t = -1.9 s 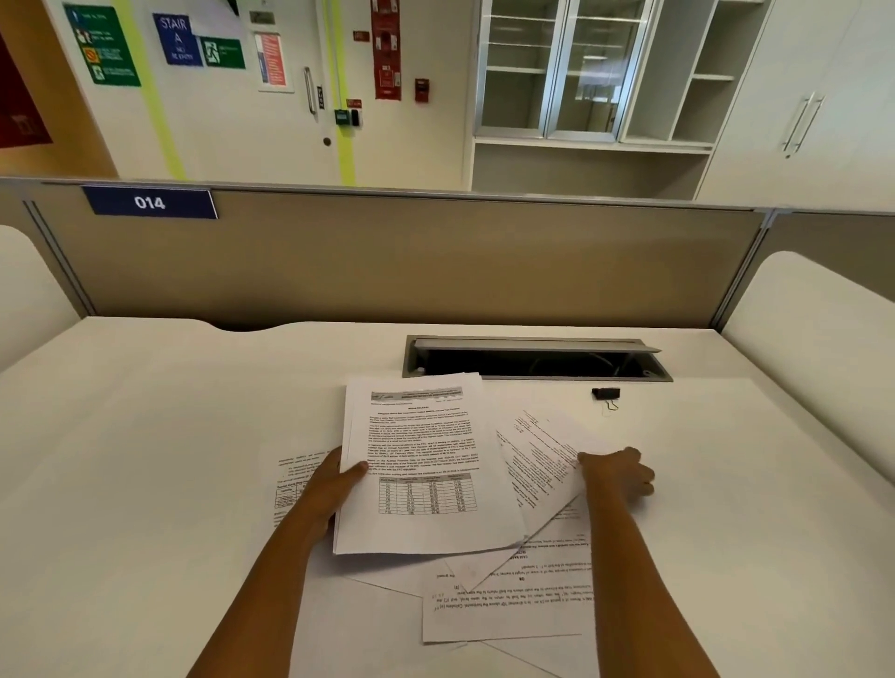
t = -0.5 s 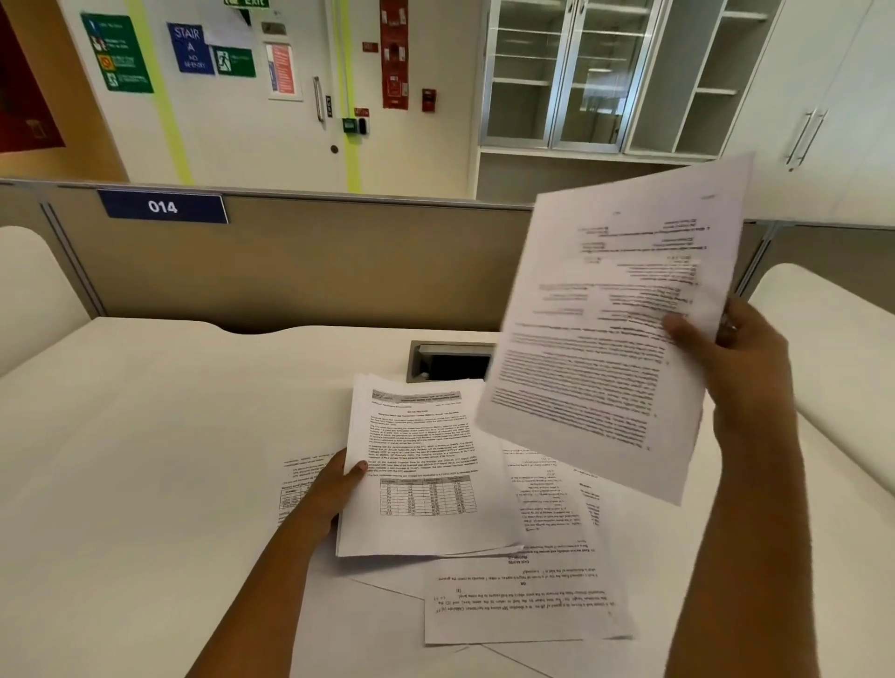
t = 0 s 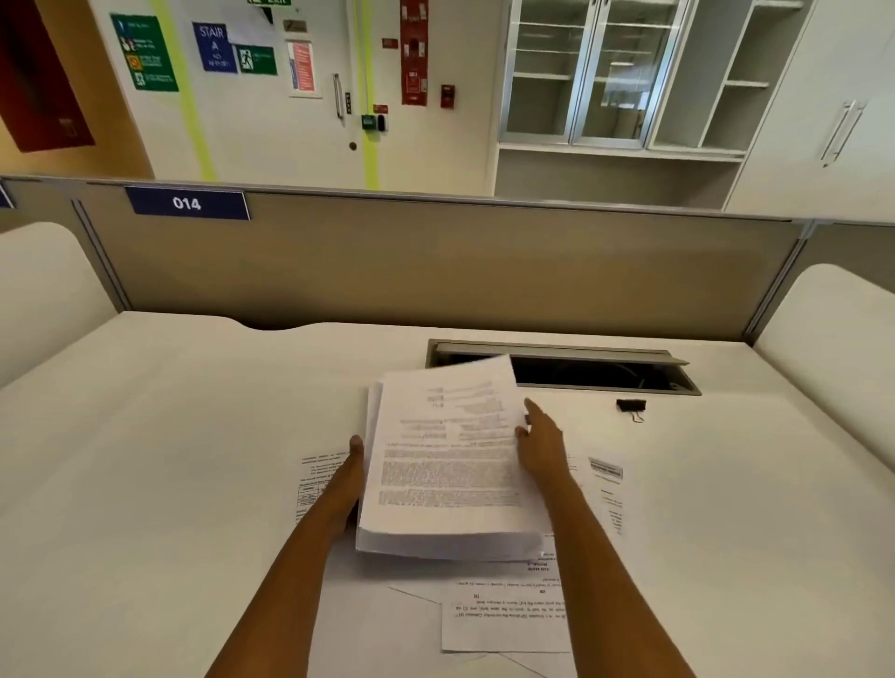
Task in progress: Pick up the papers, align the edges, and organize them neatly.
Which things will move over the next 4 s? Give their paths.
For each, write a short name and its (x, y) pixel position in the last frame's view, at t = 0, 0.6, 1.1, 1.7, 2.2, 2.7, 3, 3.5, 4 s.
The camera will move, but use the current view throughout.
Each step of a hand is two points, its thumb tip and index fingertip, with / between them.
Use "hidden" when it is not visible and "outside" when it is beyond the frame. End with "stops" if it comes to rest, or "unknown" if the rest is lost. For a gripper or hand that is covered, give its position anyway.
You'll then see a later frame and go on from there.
stack of printed papers: (447, 468) (458, 418) (474, 402) (478, 400) (481, 403) (477, 393) (456, 373) (441, 423) (459, 463)
left hand: (361, 432)/(382, 454) (384, 425)/(391, 409) (419, 407)/(408, 384) (361, 317)/(408, 323) (379, 296)/(410, 331) (449, 386)/(430, 376) (414, 383)/(409, 375) (394, 429)/(374, 420) (348, 455)/(356, 468)
right hand: (518, 428)/(526, 402) (511, 417)/(528, 404) (515, 417)/(525, 401) (595, 326)/(563, 323) (589, 295)/(586, 291) (513, 410)/(525, 390) (517, 425)/(520, 417) (495, 447)/(506, 423) (537, 460)/(567, 452)

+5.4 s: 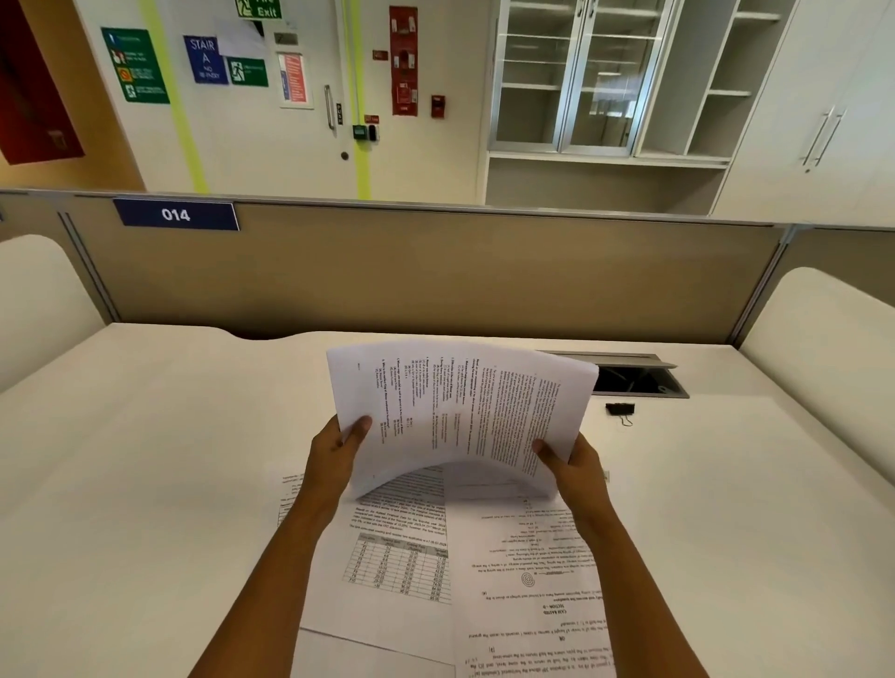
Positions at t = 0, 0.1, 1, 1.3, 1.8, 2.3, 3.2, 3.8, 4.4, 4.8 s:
stack of printed papers: (459, 412) (457, 410) (485, 413) (463, 483) (472, 445) (477, 390) (474, 402) (524, 451) stops
printed sheets with a table: (392, 542) (392, 542) (392, 542) (392, 542) (392, 542) (392, 542) (392, 542) (403, 548) (356, 543) (364, 554)
left hand: (371, 419)/(370, 407) (371, 417)/(373, 407) (381, 418)/(379, 395) (400, 475)/(406, 463) (402, 434)/(401, 411) (415, 419)/(413, 400) (407, 408)/(401, 397) (402, 506)/(343, 476) (304, 503)/(266, 502) (322, 526)/(250, 521)
right hand: (536, 442)/(540, 422) (531, 454)/(535, 433) (522, 431)/(524, 410) (502, 488)/(500, 474) (509, 443)/(517, 426) (508, 427)/(514, 410) (509, 445)/(516, 428) (544, 489)/(557, 470) stops

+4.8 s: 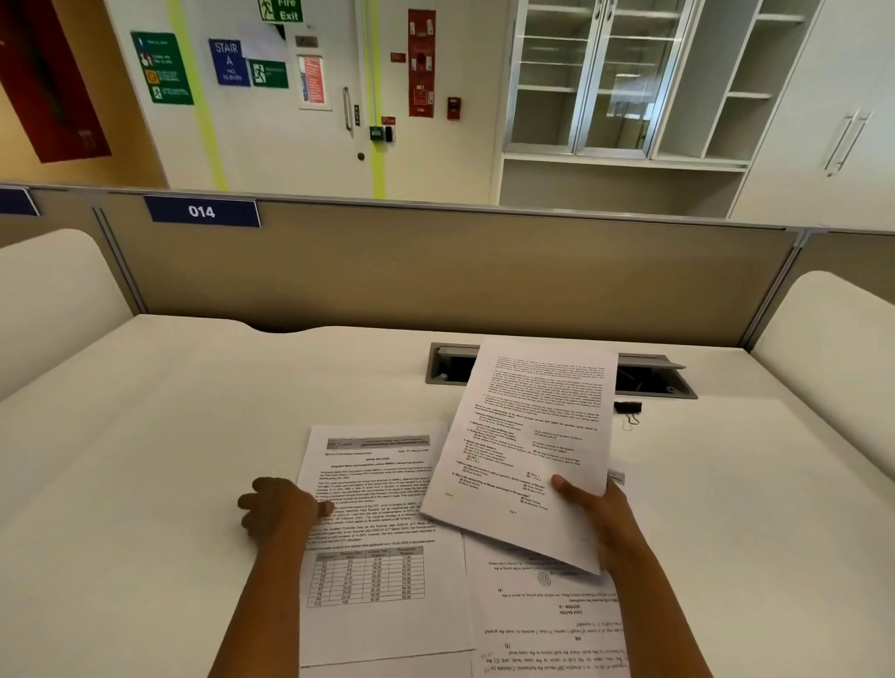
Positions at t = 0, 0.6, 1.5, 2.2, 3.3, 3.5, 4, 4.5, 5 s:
stack of printed papers: (533, 443) (531, 443) (523, 450) (460, 506) (480, 390) (476, 398) (475, 398) (437, 407) (401, 449)
printed sheets with a table: (375, 534) (385, 551) (300, 400) (450, 489) hidden hidden hidden hidden hidden
printed question sheets with a round stamp: (543, 590) (543, 590) (543, 590) (543, 590) (543, 590) (543, 590) (543, 590) (543, 590) (555, 563)
left hand: (334, 509)/(267, 502) (351, 527)/(292, 491) (226, 378)/(203, 369) (389, 464)/(379, 452) (424, 394)/(414, 370) (437, 415)/(425, 394) (433, 430)/(428, 404) (411, 421)/(405, 411) (381, 465)/(374, 456)
right hand: (550, 480)/(563, 464) (549, 483)/(561, 465) (545, 485)/(557, 465) (542, 468)/(520, 484) (518, 420)/(525, 402) (509, 437)/(518, 415) (502, 444)/(511, 428) (528, 453)/(540, 436) (573, 541)/(632, 513)

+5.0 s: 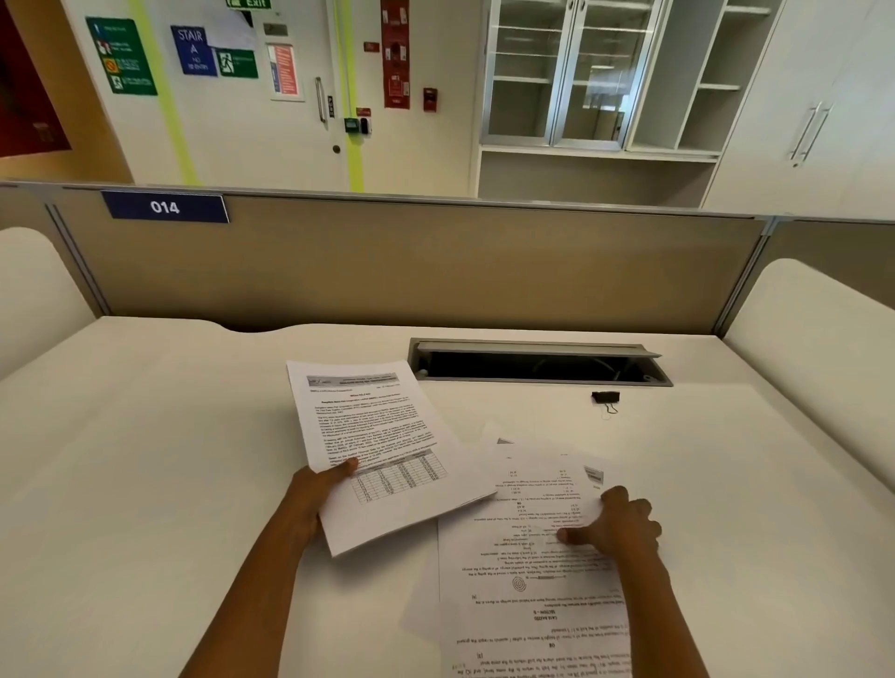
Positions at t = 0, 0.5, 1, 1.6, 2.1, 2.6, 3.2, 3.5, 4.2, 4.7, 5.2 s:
stack of printed papers: (380, 447) (380, 449) (380, 451) (381, 452) (383, 454) (398, 470) (415, 482) (413, 472) (448, 390) (450, 395) (450, 400)
printed question sheets with a round stamp: (531, 559) (526, 557) (536, 549) (517, 549) (497, 555) (552, 379) (406, 472) hidden hidden hidden hidden
left hand: (360, 465)/(353, 456) (358, 465)/(351, 455) (359, 465)/(351, 456) (360, 467)/(353, 456) (361, 468)/(352, 459) (382, 475)/(372, 468) (346, 446)/(359, 460) (358, 456)/(360, 448) (410, 384)/(398, 367) (399, 359)/(392, 351) (332, 289)/(366, 345)
right hand: (554, 532)/(612, 502) (577, 511)/(602, 509) (582, 501)/(641, 511) (582, 504)/(641, 490) (556, 546)/(571, 510) (636, 334)/(642, 314) (481, 448)/(497, 430) (467, 447)/(495, 428) (487, 388)/(496, 376) (492, 378)/(502, 358) (565, 289)/(523, 320)

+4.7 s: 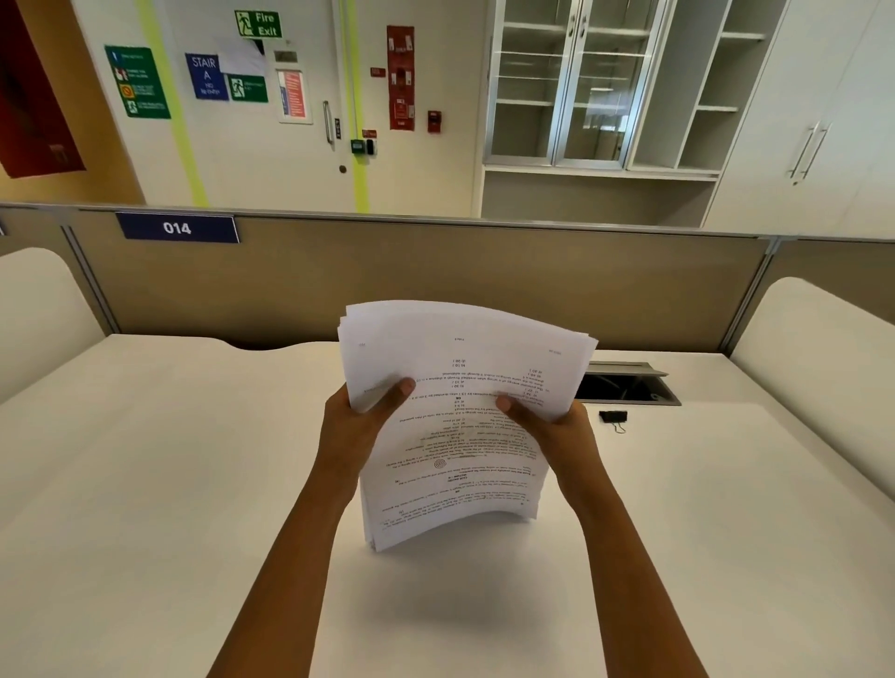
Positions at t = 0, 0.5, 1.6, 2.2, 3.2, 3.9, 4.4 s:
stack of printed papers: (459, 417) (460, 423) (461, 415) (435, 413) (449, 476) (457, 426) (460, 421)
left hand: (408, 381)/(400, 372) (344, 312)/(376, 367) (420, 409)/(418, 390) (407, 429)/(399, 427) (329, 467)/(329, 486) (366, 433)/(368, 422) (360, 424)/(362, 421)
right hand: (501, 399)/(510, 379) (575, 313)/(533, 343) (494, 430)/(499, 411) (491, 462)/(505, 446) (522, 482)/(546, 468) (534, 454)/(541, 438) (533, 454)/(539, 435)

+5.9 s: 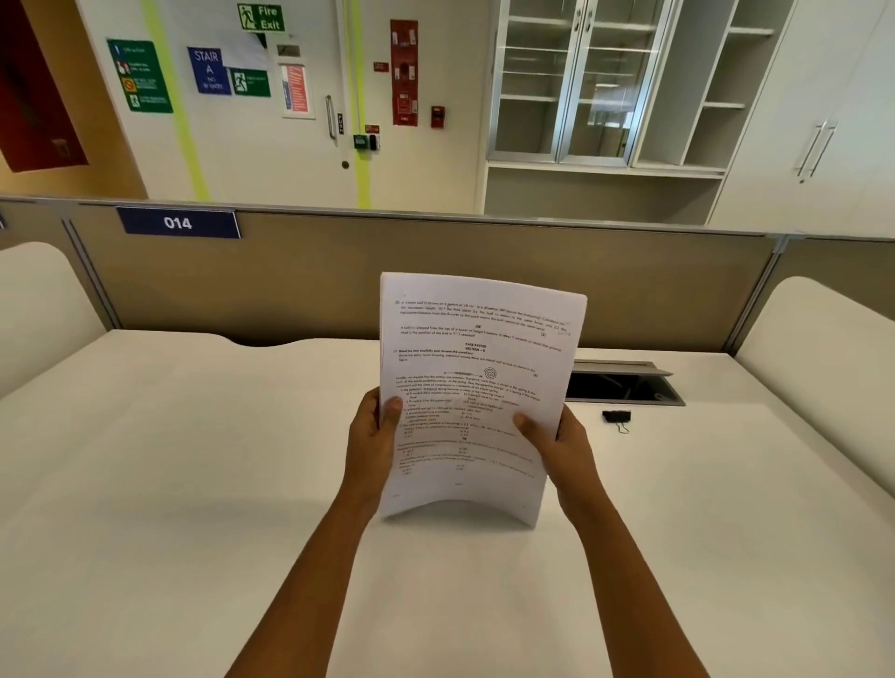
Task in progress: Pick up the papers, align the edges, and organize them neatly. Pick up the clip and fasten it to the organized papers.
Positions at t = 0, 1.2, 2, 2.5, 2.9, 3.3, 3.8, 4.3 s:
stack of printed papers: (471, 398) (468, 407) (468, 391) (471, 397) (464, 436) (460, 443) (449, 458) (451, 462)
black binder clip: (617, 418) (617, 418) (617, 418) (617, 418) (617, 418) (617, 418) (610, 412) (601, 397)
left hand: (400, 396)/(407, 389) (358, 287)/(396, 334) (407, 383)/(414, 375) (425, 412)/(427, 400) (420, 417)/(423, 417) (409, 420)/(416, 423) (402, 436)/(409, 441) (402, 437)/(408, 442)
right hand: (515, 412)/(519, 393) (568, 298)/(555, 328) (504, 405)/(512, 393) (500, 430)/(505, 416) (491, 443)/(496, 426) (518, 420)/(523, 419) (611, 423)/(620, 403) (614, 406)/(614, 398)

